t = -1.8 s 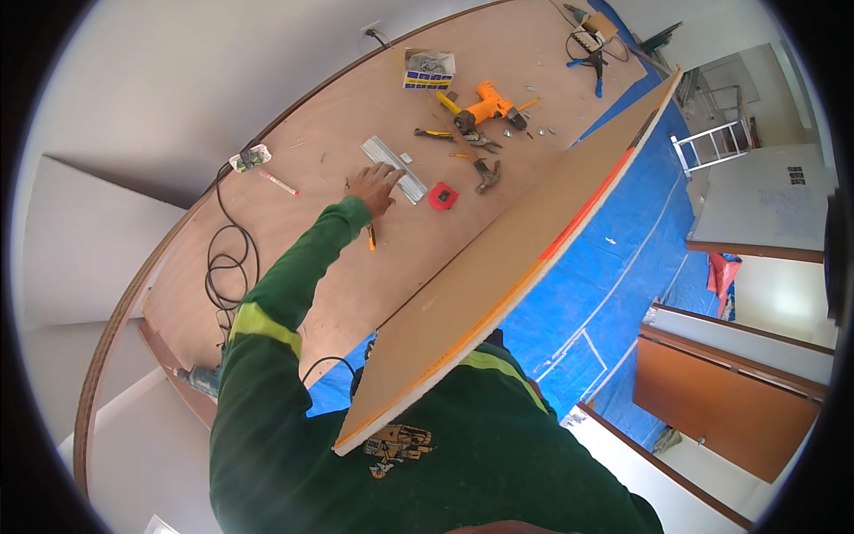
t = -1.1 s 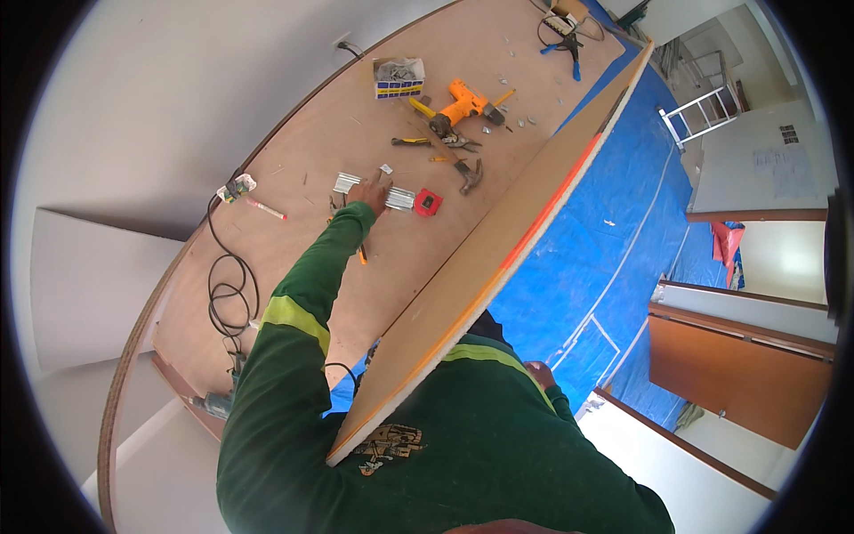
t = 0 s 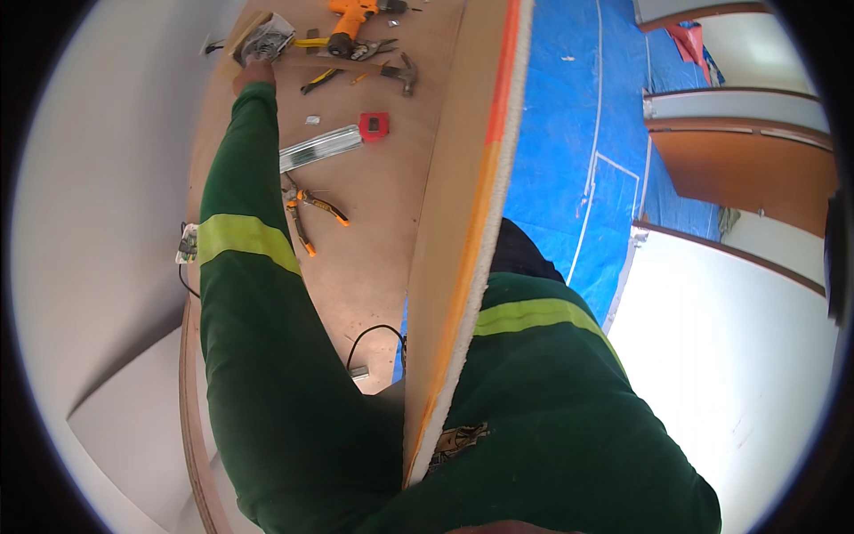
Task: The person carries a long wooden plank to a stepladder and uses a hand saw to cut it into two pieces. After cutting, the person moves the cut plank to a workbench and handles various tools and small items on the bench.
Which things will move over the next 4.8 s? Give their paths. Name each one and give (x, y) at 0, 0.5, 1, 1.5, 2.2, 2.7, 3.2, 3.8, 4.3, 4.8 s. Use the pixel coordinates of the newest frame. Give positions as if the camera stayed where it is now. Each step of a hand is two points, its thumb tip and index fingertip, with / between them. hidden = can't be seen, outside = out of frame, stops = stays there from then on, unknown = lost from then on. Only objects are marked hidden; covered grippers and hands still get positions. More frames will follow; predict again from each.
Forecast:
drywall board with orange edge: (464, 214) (464, 214) (464, 214) (464, 214) (464, 214) (464, 214) (476, 227) (469, 214) stops
short metal channel offcut: (318, 148) (318, 148) (318, 148) (318, 148) (318, 148) (318, 148) (318, 148) (302, 153) (297, 296) (315, 431)
blue and yellow box of fasteners: (264, 39) (205, 240) (261, 408) stops
claw hammer: (360, 67) (360, 67) (360, 67) (360, 67) (342, 103) (281, 389) (294, 398) stops
left hand: (263, 65)/(263, 60) (237, 237)/(233, 223) (275, 409)/(269, 409) (298, 126)/(275, 100) (315, 134)/(301, 126) (308, 400)/(303, 410) (331, 226)/(297, 206) (375, 131)/(380, 106) (272, 307)/(242, 307) (380, 139)/(358, 107)
right hand: (553, 301)/(553, 299) (569, 222)/(569, 223) (534, 160)/(532, 158) (591, 245)/(591, 244) (562, 296)/(560, 295) (561, 113)/(555, 107) (454, 134)/(440, 96) (469, 117)/(444, 106) (459, 108)/(436, 111) (500, 124)/(453, 106)

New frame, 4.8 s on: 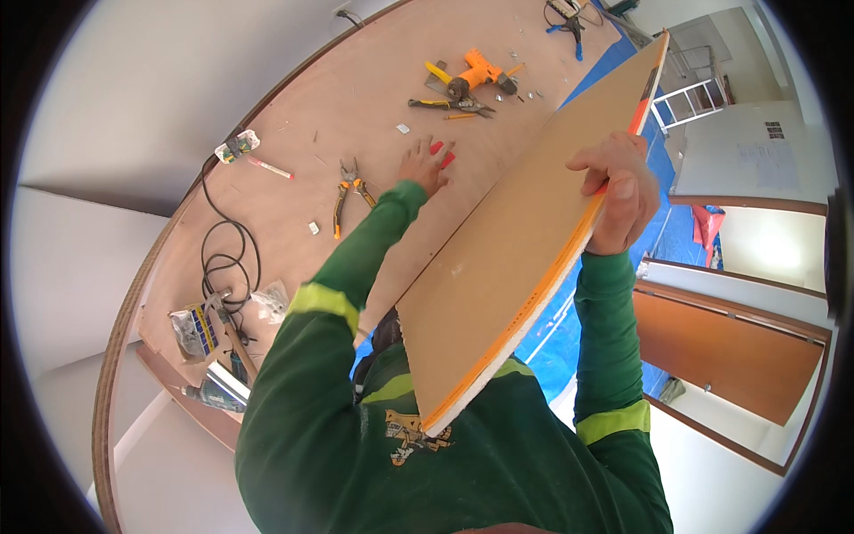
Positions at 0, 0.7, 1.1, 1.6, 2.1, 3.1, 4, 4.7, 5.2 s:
drywall board with orange edge: (523, 240) (598, 314) (621, 326) (613, 269) (615, 248) (628, 266) (628, 247) (625, 266) (591, 248)
red tape measure: (442, 154) (287, 280) hidden hidden hidden (235, 321) stops
yellow and black tin snips: (455, 105) (455, 105) (455, 105) (455, 105) (460, 104) (251, 274) hidden hidden hidden
yellow utility knife: (439, 72) (439, 72) (439, 72) (439, 72) (430, 69) (249, 293) hidden hidden hidden
small try square: (436, 80) (436, 80) (436, 80) (436, 73) (435, 67) (331, 147) stops
orange-handled pliers: (351, 191) (351, 191) (351, 191) (351, 191) (351, 191) (351, 191) (325, 229) stops
left hand: (442, 177)/(443, 142) (292, 281)/(274, 262) (254, 276)/(230, 258) (440, 112)/(468, 75) (442, 112)/(459, 69) (270, 250)/(254, 222) (319, 252)/(311, 246) (312, 186)/(309, 176) (515, 355)/(521, 276)
right hand: (618, 175)/(576, 166) (690, 316)/(648, 267) (701, 309)/(696, 271) (675, 287)/(705, 271) (663, 302)/(699, 278) (669, 303)/(700, 280) (663, 310)/(696, 285) (649, 273)/(690, 259) (659, 236)/(690, 217)

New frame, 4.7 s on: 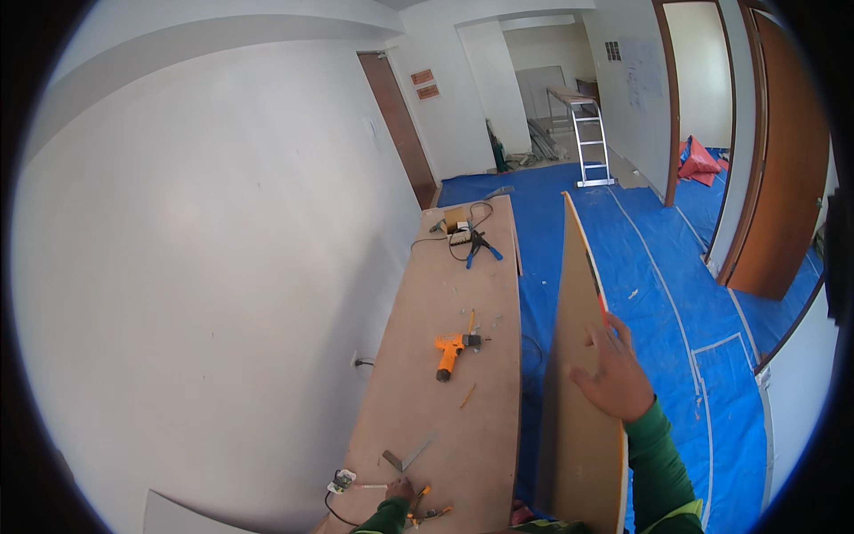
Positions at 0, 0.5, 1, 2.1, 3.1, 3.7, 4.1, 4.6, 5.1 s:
drywall board with orange edge: (584, 374) (552, 393) (472, 405) (507, 315) stops
blue-handled rivet gun: (479, 246) (479, 246) (479, 246) (479, 246) (479, 246) (483, 263) (491, 268) (459, 215) (449, 213)
left hand: (412, 488)/(407, 484) (477, 502)/(485, 462) outside (621, 297)/(608, 296) (505, 264)/(482, 266) (490, 274)/(471, 276) (493, 284)/(487, 285) (470, 230)/(463, 232) (441, 211)/(426, 215)
right hand: (573, 373)/(589, 325) (512, 377)/(533, 331) (631, 387)/(626, 362) (666, 303)/(671, 293) (606, 233)/(609, 232) (595, 224)/(599, 226) (497, 194)/(494, 197) (460, 215)/(453, 225) (450, 211)/(450, 215)

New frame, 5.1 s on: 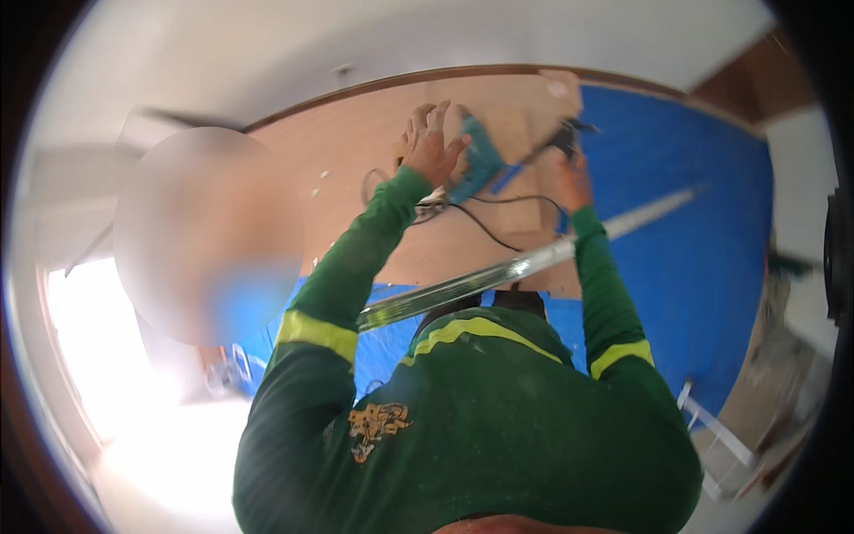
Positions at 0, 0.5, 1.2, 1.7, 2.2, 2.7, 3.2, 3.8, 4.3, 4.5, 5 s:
blue-handled rivet gun: (550, 150) (564, 165) (555, 158) stops
open cardboard box with white flap: (420, 171) (420, 171) (415, 163) (396, 148) (321, 126) (297, 134) stops
small metal scraps: (280, 235) (280, 235) (280, 235) (280, 235) (280, 235) (287, 231) (328, 252) (423, 312) stops
left hand: (466, 137)/(442, 100) (423, 163)/(412, 161) (418, 274)/(424, 260) (374, 200)/(382, 195) (337, 171)/(333, 162) (282, 221)/(269, 220) (300, 239)/(298, 237) (332, 284)/(324, 278) (354, 307)/(350, 299) (321, 279)/(316, 273) (269, 214)/(255, 215)
right hand: (559, 152)/(570, 150) (570, 180)/(588, 162) (440, 161)/(447, 162) (426, 136)/(434, 137) (338, 110)/(345, 109) (334, 221)/(330, 194) (304, 215)/(297, 204) (326, 248)/(319, 238) (365, 280)/(350, 275) (369, 292)/(354, 288) (468, 155)/(472, 141)

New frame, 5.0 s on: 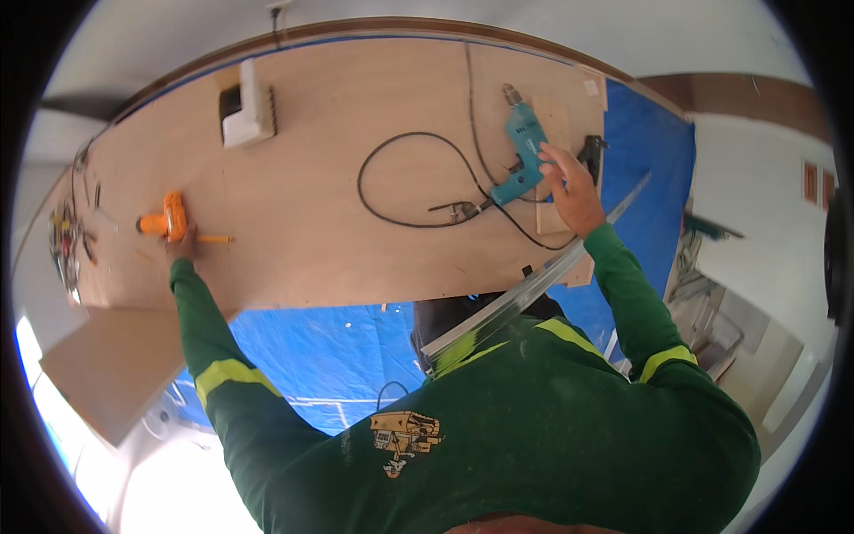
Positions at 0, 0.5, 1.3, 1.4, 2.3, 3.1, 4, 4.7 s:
orange cordless drill: (167, 220) (270, 216) (404, 171) (372, 165) (365, 173) (330, 154) (271, 206) (271, 206)
left hand: (187, 229)/(165, 234) (291, 234)/(249, 221) (397, 197)/(383, 158) (374, 186)/(352, 150) (411, 330)/(385, 329) (365, 369)/(365, 364) (368, 348)/(362, 339) (355, 347)/(350, 341)
right hand: (543, 166)/(539, 146) (582, 202)/(584, 185) (600, 218)/(601, 197) (604, 225)/(606, 204) (539, 213)/(539, 182) (331, 165)/(346, 132) (523, 195)/(529, 161) (532, 277)/(537, 231)

